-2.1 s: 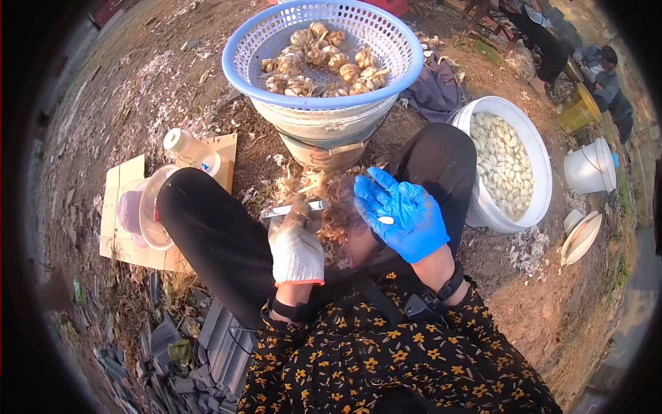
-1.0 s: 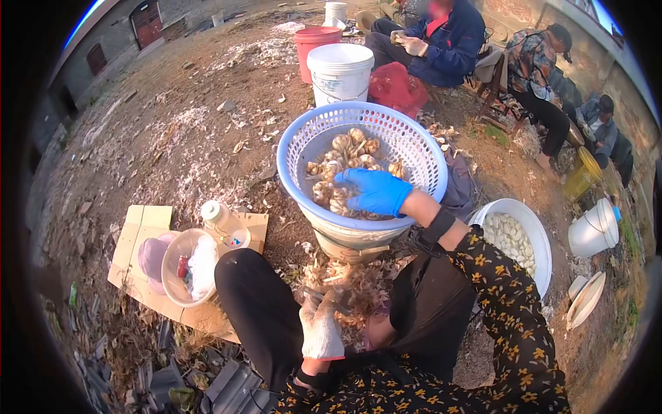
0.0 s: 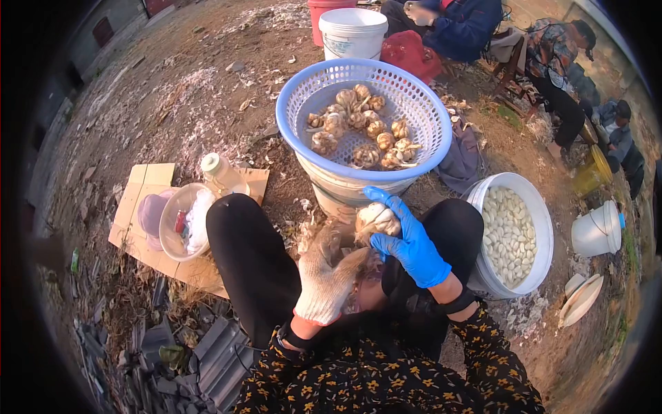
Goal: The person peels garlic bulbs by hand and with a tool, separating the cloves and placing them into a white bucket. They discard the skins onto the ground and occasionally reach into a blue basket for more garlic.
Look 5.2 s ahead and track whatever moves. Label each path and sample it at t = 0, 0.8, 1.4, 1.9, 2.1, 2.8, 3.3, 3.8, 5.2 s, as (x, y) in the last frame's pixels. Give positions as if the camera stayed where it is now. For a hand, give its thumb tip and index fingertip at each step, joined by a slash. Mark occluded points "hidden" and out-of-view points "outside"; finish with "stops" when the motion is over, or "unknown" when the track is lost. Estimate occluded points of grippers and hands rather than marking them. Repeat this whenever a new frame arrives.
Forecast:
small metal peeling knife: (313, 242) (327, 240) (331, 245) (335, 250) (337, 246) (328, 244) (340, 247) (349, 259) (346, 245)
garlic bulb: (376, 221) (377, 252) (375, 250) (374, 254) (374, 255) (377, 253) (378, 252) (379, 253) (368, 272)
left hand: (363, 251)/(351, 229) (344, 247)/(344, 243) (335, 240)/(338, 239) (328, 235)/(333, 231) (326, 234)/(332, 232) (329, 249)/(320, 230) (356, 251)/(354, 238) (362, 267)/(369, 255) (353, 244)/(353, 242)
right hand: (372, 241)/(373, 192) (388, 250)/(369, 234) (387, 240)/(368, 232) (369, 263)/(366, 242) (367, 266)/(365, 244) (366, 257)/(369, 242) (368, 261)/(373, 246) (365, 262)/(372, 245) (360, 286)/(363, 252)

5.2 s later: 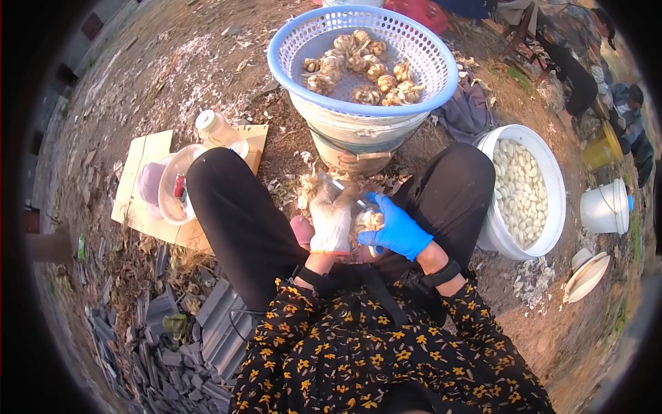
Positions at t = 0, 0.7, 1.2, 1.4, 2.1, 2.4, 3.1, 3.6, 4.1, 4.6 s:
small metal peeling knife: (344, 190) (341, 196) (333, 198) (342, 206) (342, 208) (335, 189) (326, 190) (324, 195) stops
garlic bulb: (369, 221) (370, 211) (380, 200) (380, 200) (379, 204) (378, 207) (374, 213) (373, 216) stops
left hand: (352, 189)/(352, 188) (350, 199)/(354, 193) (350, 200)/(344, 185) (357, 209)/(355, 194) (359, 207)/(360, 196) (341, 185)/(339, 181) (335, 189)/(333, 183) (343, 202)/(344, 192) stops
right hand: (360, 236)/(364, 199) (361, 228)/(360, 194) (366, 210)/(373, 193) (366, 210)/(372, 194) (363, 215)/(372, 197) (366, 219)/(367, 200) (368, 225)/(366, 200) (368, 228)/(365, 204) (366, 234)/(364, 210) (366, 233)/(362, 210)

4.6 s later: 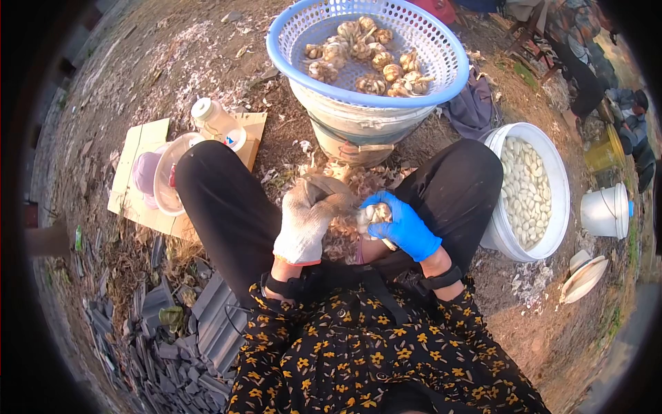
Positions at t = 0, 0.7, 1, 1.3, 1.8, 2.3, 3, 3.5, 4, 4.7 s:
small metal peeling knife: (325, 194) (318, 188) (333, 194) (328, 195) (332, 193) (337, 207) (330, 194) (320, 189) (325, 200) (324, 193)
garlic bulb: (374, 216) (386, 199) (382, 201) (383, 202) (383, 205) (382, 205) (371, 219) (375, 209) (383, 201) (375, 211)
left hand: (341, 200)/(344, 192) (335, 187)/(328, 177) (355, 200)/(351, 185) (352, 200)/(350, 189) (346, 199)/(343, 188) (356, 208)/(357, 201) (335, 198)/(336, 191) (327, 184)/(329, 184) (349, 204)/(350, 188) (337, 191)/(335, 185)
right hand: (367, 231)/(363, 206) (373, 214)/(380, 183) (369, 218)/(377, 188) (367, 215)/(381, 188) (366, 220)/(376, 192) (368, 222)/(374, 198) (367, 239)/(359, 205) (377, 218)/(368, 184) (369, 218)/(380, 185) (364, 229)/(368, 191)

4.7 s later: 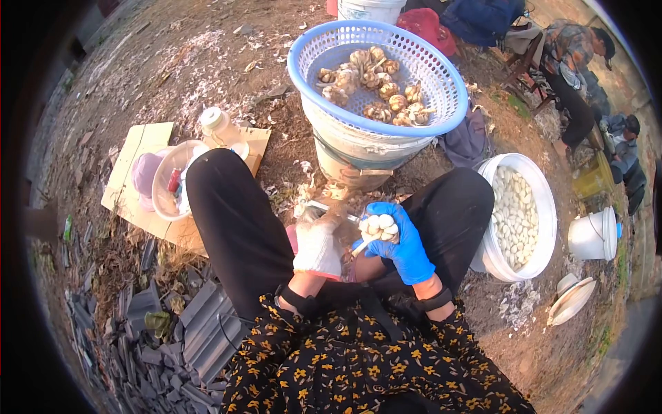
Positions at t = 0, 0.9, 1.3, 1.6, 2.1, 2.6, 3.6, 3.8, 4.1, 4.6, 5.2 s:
small metal peeling knife: (331, 210) (340, 212) (360, 225) (368, 227) (333, 210) (334, 207) (337, 211) (335, 213) (326, 206) (352, 223) (336, 211)
garlic bulb: (379, 229) (397, 209) (397, 206) (395, 206) (387, 211) (381, 221) (382, 233) (385, 232) (386, 226) (390, 221) (385, 228)
left hand: (344, 209)/(342, 203) (365, 215)/(353, 197) (371, 224)/(369, 204) (367, 228)/(375, 206) (356, 207)/(354, 200) (352, 207)/(349, 204) (352, 210)/(349, 199) (346, 211)/(345, 204) (346, 208)/(342, 202) (376, 230)/(373, 214) (355, 216)/(353, 211)
right hand: (368, 245)/(373, 210) (401, 221)/(398, 191) (394, 222)/(402, 194) (392, 217)/(398, 195) (380, 223)/(385, 194) (379, 226)/(376, 204) (395, 229)/(377, 208) (399, 227)/(381, 204) (404, 222)/(385, 201) (391, 228)/(396, 204) (386, 234)/(388, 208)

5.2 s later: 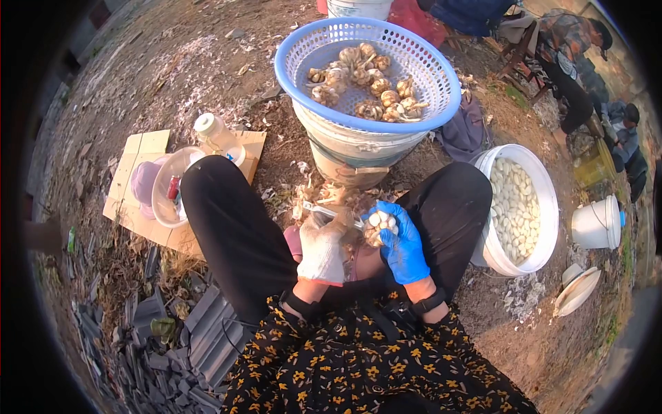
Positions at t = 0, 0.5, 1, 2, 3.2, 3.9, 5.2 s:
small metal peeling knife: (329, 212) (330, 211) (336, 218) (350, 232) (328, 214) stops
left hand: (348, 216)/(347, 211) (349, 209)/(346, 204) (344, 218)/(343, 214) (358, 232)/(366, 216) (351, 216)/(347, 201) (341, 216)/(337, 212) (341, 214)/(338, 213)
right hand: (380, 233)/(382, 207) (379, 223)/(372, 208) (391, 222)/(374, 204) (382, 230)/(389, 200) (377, 231)/(383, 200) (374, 243)/(380, 210) (375, 237)/(382, 213)

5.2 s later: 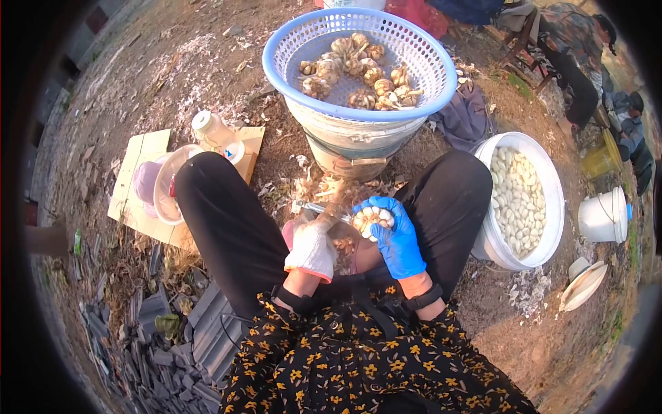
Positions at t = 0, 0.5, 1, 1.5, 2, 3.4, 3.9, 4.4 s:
garlic bulb: (372, 220) (378, 209) (347, 209) (347, 217) stops
left hand: (333, 207)/(331, 205) (350, 220)/(348, 200) (352, 223)/(343, 190) (347, 230)/(349, 203) (349, 229)/(350, 201) (346, 228)/(347, 204) (344, 232)/(348, 208) (348, 226)/(348, 207)
right hand: (368, 230)/(374, 205) (368, 220)/(380, 190) (366, 215)/(368, 181) (351, 216)/(360, 204) (351, 210)/(355, 203) (362, 205)/(357, 197) (357, 206)/(353, 204) (372, 189)/(360, 199)

